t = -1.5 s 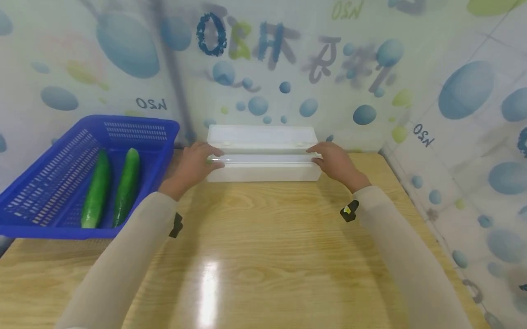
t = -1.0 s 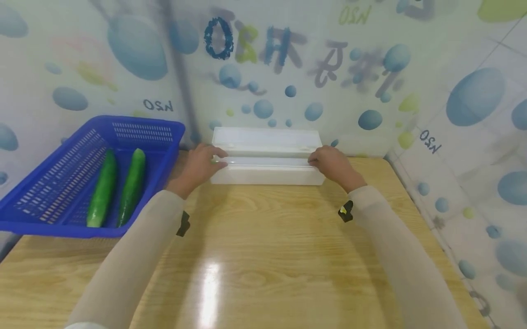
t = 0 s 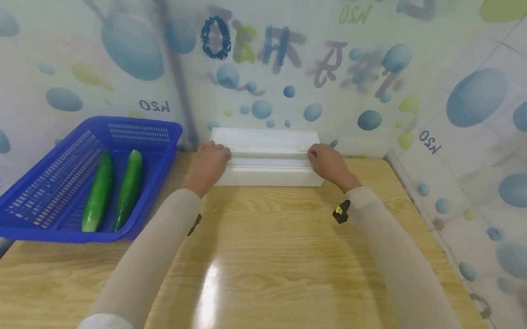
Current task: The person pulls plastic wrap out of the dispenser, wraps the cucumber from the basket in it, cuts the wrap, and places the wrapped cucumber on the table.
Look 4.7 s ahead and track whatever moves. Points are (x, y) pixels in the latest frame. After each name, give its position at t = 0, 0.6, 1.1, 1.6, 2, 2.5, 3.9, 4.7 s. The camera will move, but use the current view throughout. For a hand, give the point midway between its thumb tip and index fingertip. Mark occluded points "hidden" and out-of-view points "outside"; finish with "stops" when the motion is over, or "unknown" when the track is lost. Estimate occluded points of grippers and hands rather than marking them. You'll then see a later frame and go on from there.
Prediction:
clear plastic wrap sheet: (268, 159) (268, 158) (269, 155) (269, 152) (270, 148) (271, 144) (276, 128) (276, 139)
left hand: (224, 157) (219, 157) (222, 147) (219, 138) (219, 128) (216, 117) (213, 87) (201, 111)
right hand: (304, 157) (305, 154) (308, 146) (315, 137) (319, 131) (323, 122) (342, 94) (356, 110)

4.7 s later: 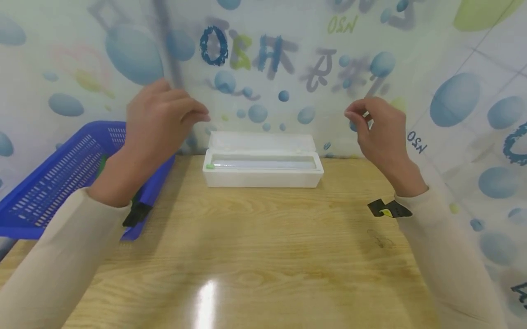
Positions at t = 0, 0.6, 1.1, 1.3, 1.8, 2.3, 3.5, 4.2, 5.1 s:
clear plastic wrap sheet: (272, 137) (270, 159) (270, 187) (270, 198) (268, 210) (267, 214) (266, 217) stops
left hand: (202, 111) (200, 151) (205, 212) (207, 229) (208, 253) (209, 262) (198, 260) (196, 264) (128, 174)
right hand: (344, 110) (347, 147) (339, 207) (336, 222) (324, 245) (316, 254) (311, 257) stops

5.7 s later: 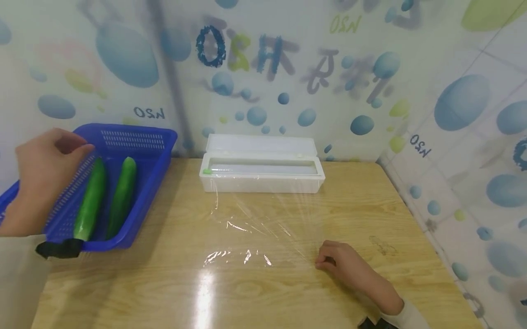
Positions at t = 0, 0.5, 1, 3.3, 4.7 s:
green cucumber: (91, 198) (91, 198) (91, 198) hidden (109, 160)
left hand: (77, 144) (82, 149) (82, 157) unknown

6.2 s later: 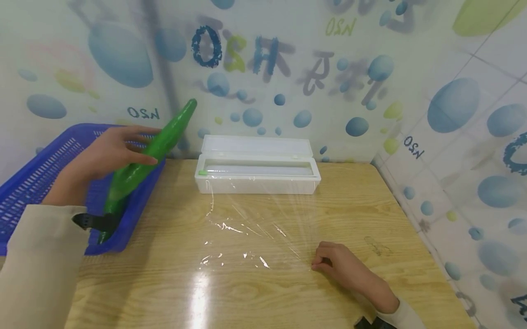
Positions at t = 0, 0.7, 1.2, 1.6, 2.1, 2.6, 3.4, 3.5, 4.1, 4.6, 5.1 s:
green cucumber: (156, 152) (188, 158) (210, 167) (230, 185) (246, 198) (259, 222) (262, 240) stops
left hand: (154, 146) (184, 156) (206, 167) (226, 183) (243, 198) (256, 222) (260, 240) (260, 241) (258, 237) (227, 233) (203, 266)

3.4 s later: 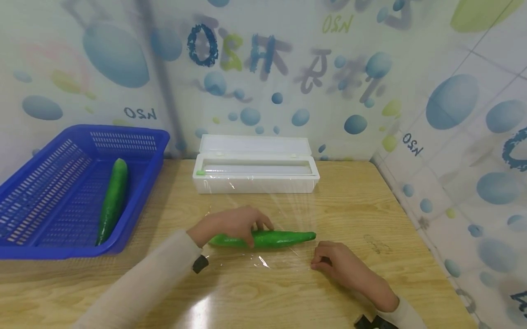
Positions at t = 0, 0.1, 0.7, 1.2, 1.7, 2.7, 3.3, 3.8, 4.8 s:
left hand: (258, 240) (258, 240) (256, 237) (225, 233) (202, 267) (204, 266) (213, 268) (197, 261) (209, 240)
right hand: (308, 268) (308, 268) (308, 268) (308, 266) (309, 268) (308, 261) (310, 257) (310, 257) (311, 251)

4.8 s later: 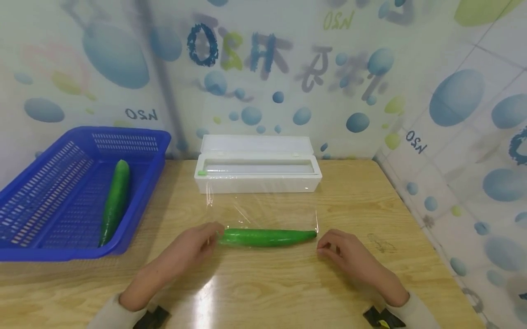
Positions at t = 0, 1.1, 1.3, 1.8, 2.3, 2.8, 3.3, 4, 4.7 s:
left hand: (211, 241) (215, 240) (217, 237) (215, 238) (217, 236) (217, 234) (217, 232) (215, 230) (212, 227)
right hand: (314, 251) (313, 237) (312, 238) (310, 241) (309, 239) (309, 235) (305, 232) (302, 230) (301, 237)

